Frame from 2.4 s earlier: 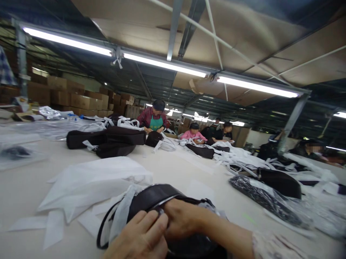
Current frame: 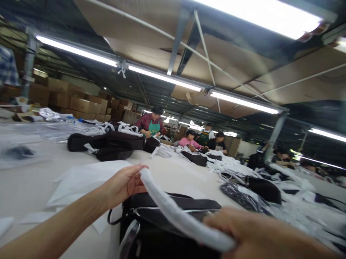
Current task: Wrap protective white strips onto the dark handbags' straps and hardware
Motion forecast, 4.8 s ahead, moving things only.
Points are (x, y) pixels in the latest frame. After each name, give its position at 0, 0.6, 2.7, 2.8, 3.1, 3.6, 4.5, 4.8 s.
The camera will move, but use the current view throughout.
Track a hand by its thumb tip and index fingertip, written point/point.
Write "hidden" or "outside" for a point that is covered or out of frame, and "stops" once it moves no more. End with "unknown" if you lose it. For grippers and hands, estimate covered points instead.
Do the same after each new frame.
black handbag with wrapped strap: (170, 229) (171, 219) (171, 215) (173, 214) (180, 215) (176, 214) (175, 204) (177, 213)
left hand: (143, 166)/(147, 167) (125, 194)/(125, 197) (126, 202)/(133, 191) (129, 198)/(137, 189) (177, 196)/(179, 196) (204, 215)/(201, 208) (213, 207)/(208, 206) (194, 207)/(198, 192)
right hand: outside/(211, 245) (190, 184)/(188, 187) (221, 199)/(229, 206) (225, 198)/(230, 205) (218, 188)/(211, 186) (214, 182)/(208, 177) (223, 200)/(218, 197) (228, 189)/(222, 187)

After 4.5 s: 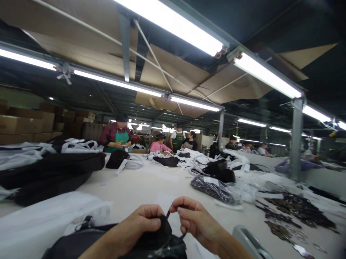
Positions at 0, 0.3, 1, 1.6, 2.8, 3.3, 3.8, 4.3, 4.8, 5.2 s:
black handbag with wrapped strap: (119, 245) (121, 258) outside outside (140, 235) (137, 231) (139, 233) (140, 224) (147, 227) (147, 224)
left hand: (166, 225)/(164, 225) (151, 232)/(157, 208) (158, 242)/(167, 227) outside/(181, 223) (131, 218)/(152, 202) (130, 244)/(134, 254) (149, 240)/(158, 241) (159, 234)/(163, 244) (175, 231)/(177, 242) (175, 225)/(179, 234)
right hand: (177, 211)/(175, 207) (177, 197)/(175, 195) (195, 226)/(191, 221) (198, 220)/(199, 220) outside/(164, 244) (162, 251)/(163, 237) (180, 229)/(182, 216) (192, 245)/(191, 225) (196, 239)/(191, 225) outside/(200, 253)

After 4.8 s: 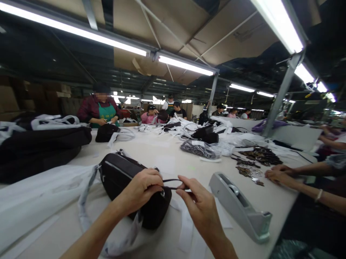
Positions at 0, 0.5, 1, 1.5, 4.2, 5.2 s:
black handbag with wrapped strap: (134, 189) (134, 186) (125, 180) (122, 176) (116, 180) (111, 182)
white protective strip: (223, 214) (223, 214) (223, 214) (190, 174) (127, 154) (103, 167)
left hand: (161, 187)/(163, 195) (161, 183)/(165, 189) (130, 169)/(137, 171) (148, 177)/(156, 181) (136, 183)/(144, 189) (124, 189)/(142, 176)
right hand: (180, 190)/(176, 180) (188, 201)/(183, 198) (177, 223)/(181, 197) (196, 188)/(191, 181) (162, 172)/(154, 167) (153, 178)/(139, 161)

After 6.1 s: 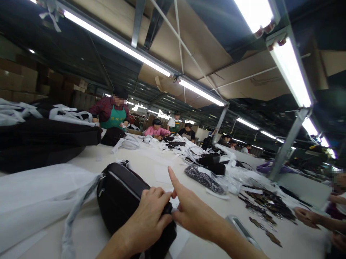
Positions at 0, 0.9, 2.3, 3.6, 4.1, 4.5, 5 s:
black handbag with wrapped strap: (132, 207) (118, 237) (103, 234) (102, 228) (110, 225) (112, 215) (121, 229)
white protective strip: (174, 211) outside outside hidden hidden hidden (4, 257)
left hand: (167, 216)/(175, 203) outside/(89, 227) outside unknown
right hand: (182, 214)/(171, 169) outside/(76, 204) outside/(56, 248) outside outside outside (59, 247)/(56, 244)

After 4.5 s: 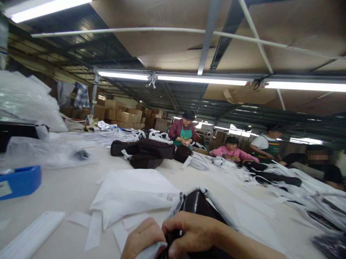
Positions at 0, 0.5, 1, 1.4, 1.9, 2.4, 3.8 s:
black handbag with wrapped strap: (200, 227) (209, 250) (223, 250) (227, 251) (226, 257) outside outside
white protective strip: hidden (146, 213) (160, 217) (166, 216) (172, 208) (167, 218) (170, 218)
right hand: outside/(166, 254) (165, 227)/(165, 224) (167, 229)/(165, 227) (173, 232)/(169, 227) (173, 227)/(170, 223) (171, 226)/(172, 212) (175, 217)/(175, 225)

